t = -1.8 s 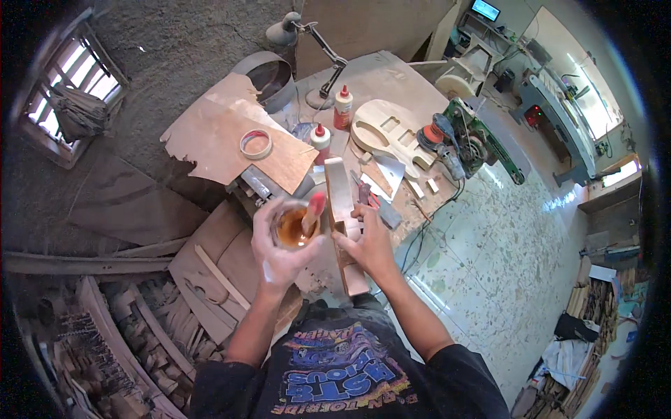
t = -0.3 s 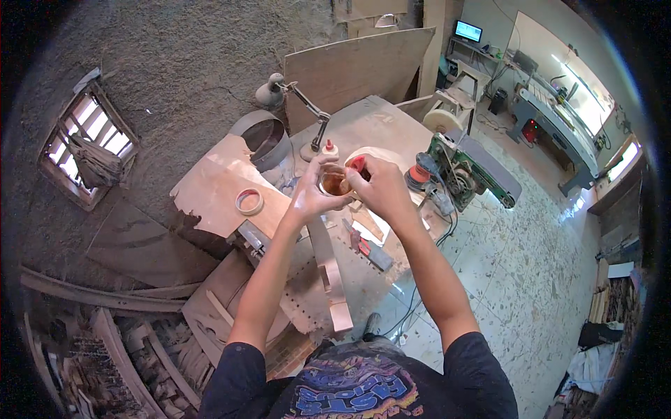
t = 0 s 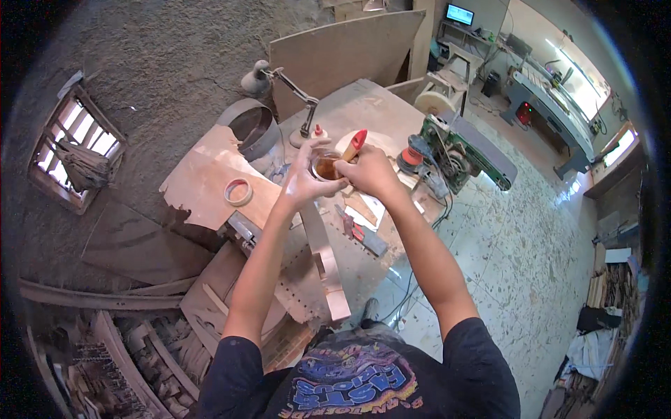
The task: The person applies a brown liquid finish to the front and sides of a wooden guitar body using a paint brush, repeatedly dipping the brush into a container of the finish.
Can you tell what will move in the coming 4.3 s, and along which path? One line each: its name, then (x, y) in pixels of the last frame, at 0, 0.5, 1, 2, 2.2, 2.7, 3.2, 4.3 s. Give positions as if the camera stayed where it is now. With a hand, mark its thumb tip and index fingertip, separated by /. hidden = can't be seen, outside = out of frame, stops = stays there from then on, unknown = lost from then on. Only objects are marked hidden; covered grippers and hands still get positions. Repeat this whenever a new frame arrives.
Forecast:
small clear cup of brown finish: (327, 168) (394, 214) (393, 223) stops
paint brush with red-tipped handle: (351, 150) (408, 210) (398, 215) (405, 218) (407, 220) (415, 222) stops
left hand: (347, 185)/(328, 141) (315, 166)/(308, 163) (299, 163)/(296, 165) (296, 168)/(295, 171) (307, 172)/(306, 172) (315, 196)/(306, 182) (326, 232)/(293, 191) (331, 269)/(312, 266)
right hand: (339, 164)/(349, 164) (397, 209)/(403, 214) (397, 218)/(404, 219) (402, 215)/(406, 217) (405, 215)/(407, 217) (418, 216)/(416, 225) stops

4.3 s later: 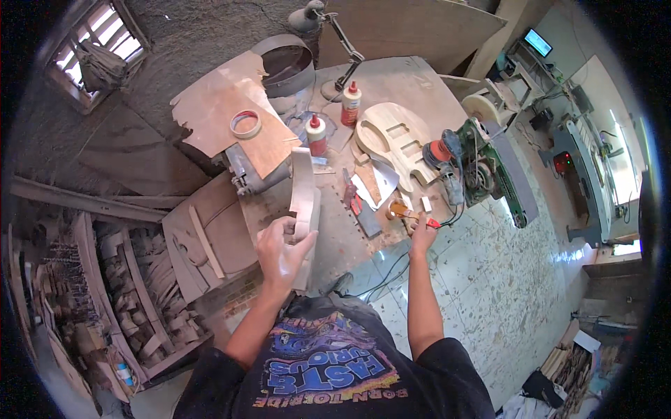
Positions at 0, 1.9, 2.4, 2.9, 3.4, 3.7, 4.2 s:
paint brush with red-tipped handle: (417, 217) (341, 233) (345, 234) (356, 210) (371, 195) (387, 184) (360, 200)
wooden guitar body with solid face: (302, 215) (324, 212) (325, 209) (322, 203) (326, 203) (326, 202) (318, 199)
left hand: (313, 236)/(294, 225) (319, 235)/(310, 220) (316, 234)/(307, 219) (312, 235)/(302, 220) (313, 237)/(302, 224) (311, 236)/(301, 223) (303, 236)/(294, 222)
right hand: (424, 213)/(415, 221) (341, 237)/(341, 227) (349, 238)/(348, 234) (354, 225)/(356, 214) (365, 202)/(370, 195) (382, 193)/(384, 186) (364, 204)/(364, 198)

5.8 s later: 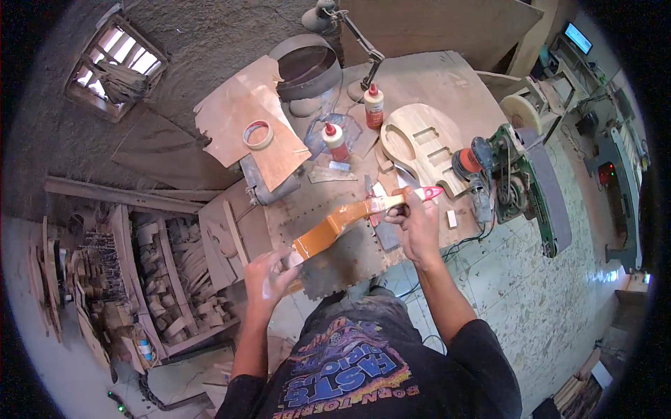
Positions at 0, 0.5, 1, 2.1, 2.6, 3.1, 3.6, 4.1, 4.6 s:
paint brush with red-tipped handle: (396, 200) (361, 228) (358, 237) (366, 238) (364, 235) (363, 229) (373, 218) (364, 228) (366, 228)
wooden guitar body with solid face: (331, 230) (319, 241) (313, 244) (317, 241) (313, 240) (311, 236) (302, 232) (303, 236) (309, 231)
left hand: (294, 271)/(288, 252) (284, 277)/(279, 257) (283, 279)/(277, 262) (286, 274)/(274, 260) (281, 274)/(272, 259) (280, 272)/(274, 252) (281, 268)/(275, 248) stops
right hand: (408, 190)/(394, 194) (375, 219)/(363, 222) (368, 234)/(363, 232) (369, 235)/(362, 235) (370, 231)/(362, 232) (373, 224)/(364, 226) (387, 217)/(375, 216) (387, 222)/(374, 220) (376, 225)/(365, 224)

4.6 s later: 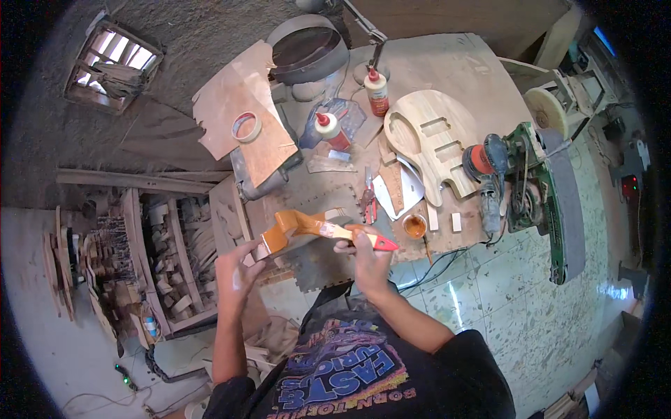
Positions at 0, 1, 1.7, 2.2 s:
paint brush with red-tipped handle: (346, 234) (424, 227) (434, 230) (440, 233)
wooden guitar body with solid face: (291, 229) (298, 240) (292, 243) (291, 250)
left hand: (265, 265)/(257, 243) (263, 274)/(255, 259) (259, 280)/(251, 262) (260, 285)/(252, 269)
right hand: (357, 231)/(346, 228) (426, 228)/(430, 227) (438, 228)/(441, 229) (454, 237)/(449, 240)

